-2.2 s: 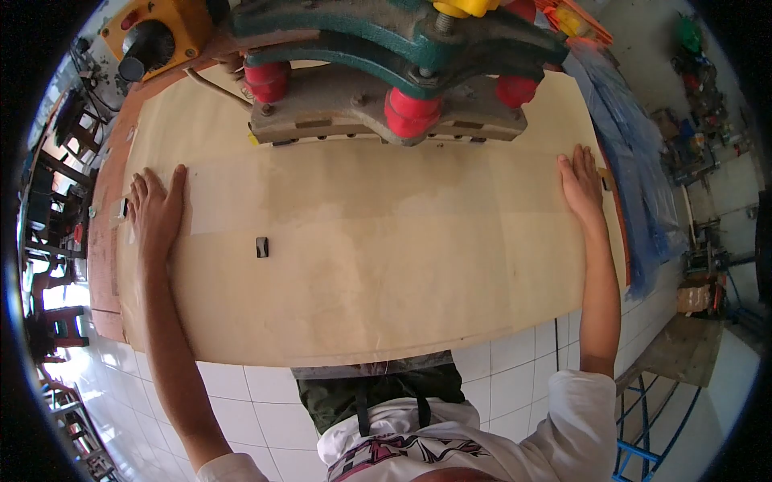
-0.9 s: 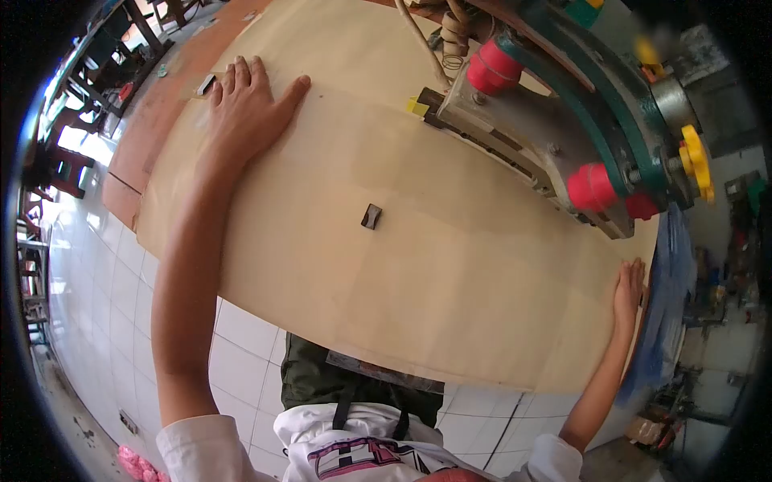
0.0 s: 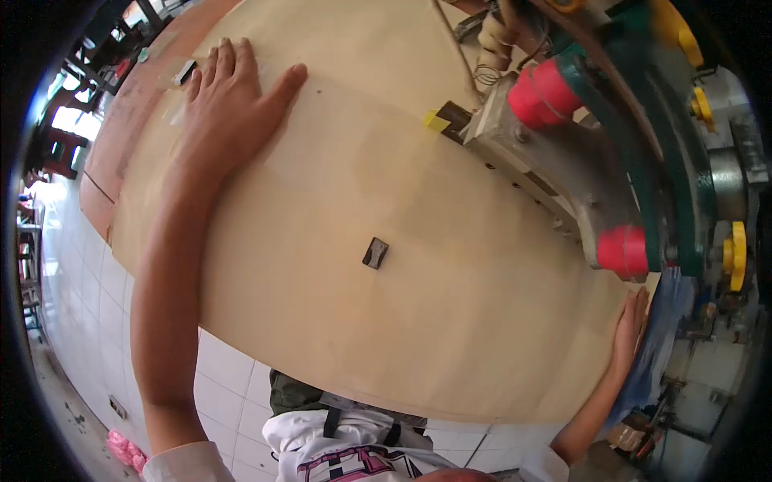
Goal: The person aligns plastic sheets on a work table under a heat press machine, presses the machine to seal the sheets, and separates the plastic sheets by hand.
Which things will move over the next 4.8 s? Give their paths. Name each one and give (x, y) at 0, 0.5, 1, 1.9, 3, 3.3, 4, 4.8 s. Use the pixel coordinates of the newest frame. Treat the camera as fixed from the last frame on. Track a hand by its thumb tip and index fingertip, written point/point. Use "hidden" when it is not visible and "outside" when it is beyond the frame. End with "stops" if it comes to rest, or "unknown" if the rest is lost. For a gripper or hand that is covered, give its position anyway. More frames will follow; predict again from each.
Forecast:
clear plastic sheet: (464, 283) (472, 289) (513, 312) (510, 327) (495, 325) (518, 386) (491, 330) (502, 317)
left hand: (293, 76)/(235, 40) (277, 75)/(236, 41) (230, 38)/(224, 24) (198, 38)/(182, 52) (213, 49)/(193, 61) (209, 83)/(192, 101) unknown

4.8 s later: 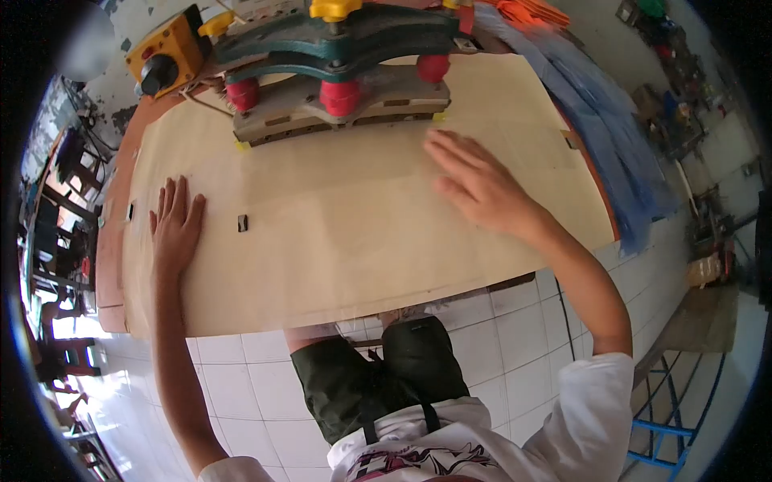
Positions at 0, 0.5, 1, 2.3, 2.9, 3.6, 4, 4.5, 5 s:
clear plastic sheet: (356, 211) (353, 213) (355, 210) (356, 215) (336, 209) (320, 210) (359, 201) (323, 213) (340, 212)
right hand: (444, 176)/(439, 140) (507, 148)/(513, 126) (494, 137)/(501, 111) (573, 176)/(565, 165) (541, 151)/(539, 143) (543, 155)/(541, 151) (544, 155)/(543, 151) (554, 152)/(554, 148) (580, 147)/(574, 147)

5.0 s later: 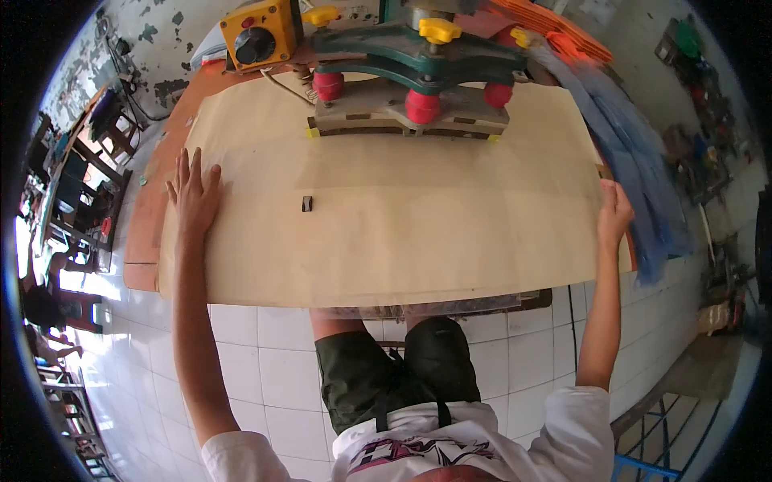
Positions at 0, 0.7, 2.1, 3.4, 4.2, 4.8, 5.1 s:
left hand: (216, 169)/(196, 149) (215, 171)/(196, 150) (288, 137)/(271, 119) (286, 147)/(288, 144) (285, 184)/(285, 188) outside outside
right hand: (612, 181)/(606, 181) (615, 183)/(607, 184) (510, 156)/(521, 130) (333, 229)/(328, 180) (384, 269)/(369, 236) stops

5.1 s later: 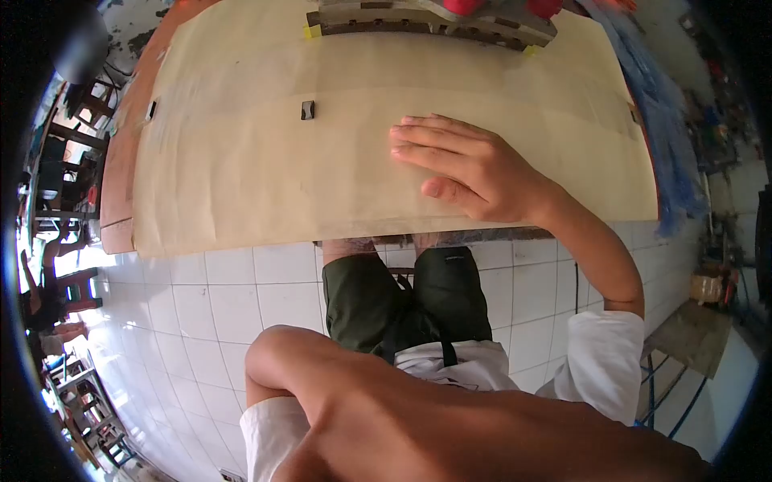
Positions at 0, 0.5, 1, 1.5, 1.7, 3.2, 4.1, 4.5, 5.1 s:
clear plastic sheet: (413, 120) (413, 120) (413, 120) (425, 124) (426, 128) (429, 125) (427, 128) stops
left hand: outside outside (345, 239)/(429, 213) (305, 62)/(305, 43) (315, 64)/(312, 47) (362, 99)/(351, 51) (362, 95)/(342, 51) (349, 99)/(344, 52) (351, 98)/(342, 51)
right hand: (427, 186)/(403, 151) (432, 185)/(406, 149) (459, 190)/(436, 141) (410, 110)/(397, 63) (466, 115)/(454, 66) (533, 107)/(532, 66) (527, 105)/(527, 66) stops

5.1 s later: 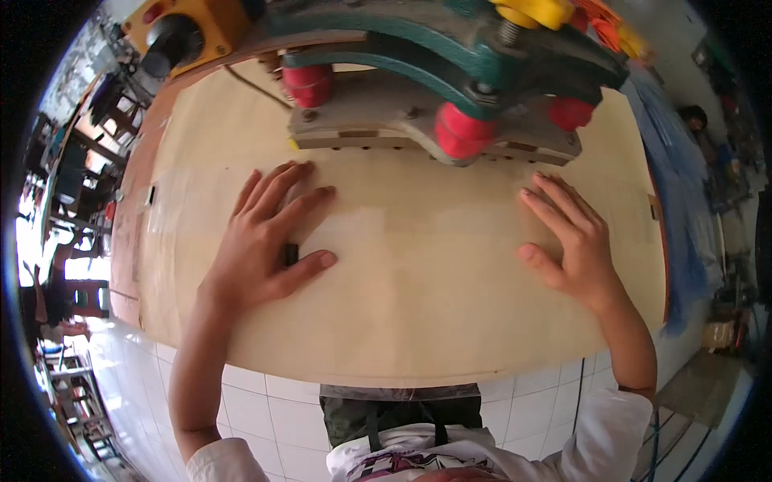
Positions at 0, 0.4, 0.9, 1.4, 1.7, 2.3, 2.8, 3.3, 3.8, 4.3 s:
clear plastic sheet: (416, 255) (421, 251) (421, 251) (421, 251) (421, 251) (421, 251) (421, 251) (421, 251) (427, 243) (426, 233)
right hand: (528, 246)/(531, 195) (531, 247)/(535, 197) (529, 248)/(533, 195) (534, 250)/(537, 197) (533, 250)/(538, 196) (530, 249)/(535, 196) (534, 250)/(539, 197) (559, 229)/(560, 196) (581, 202)/(591, 164) (617, 205)/(624, 177)

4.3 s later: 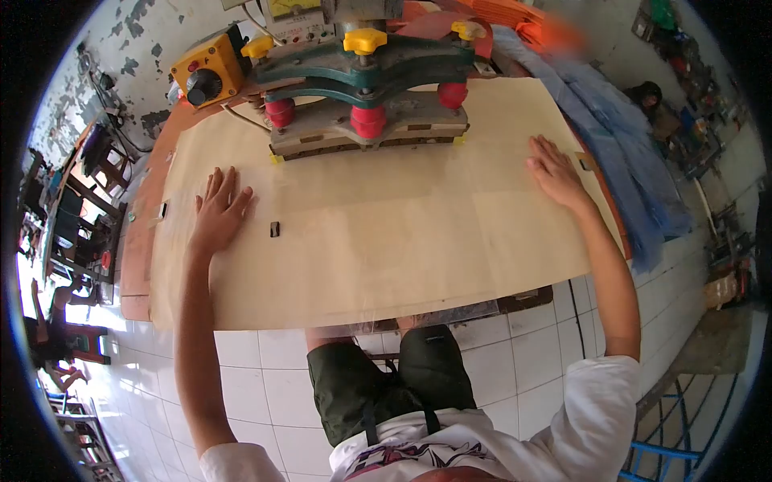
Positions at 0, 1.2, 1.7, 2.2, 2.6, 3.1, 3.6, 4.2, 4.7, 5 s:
left hand: (248, 192)/(230, 170) (215, 211)/(190, 192) (215, 211)/(190, 191) (182, 207)/(171, 195) (179, 208)/(172, 203) (178, 209)/(172, 216) (182, 209)/(177, 218) stops
right hand: (531, 161)/(536, 140) (550, 178)/(558, 155) unknown

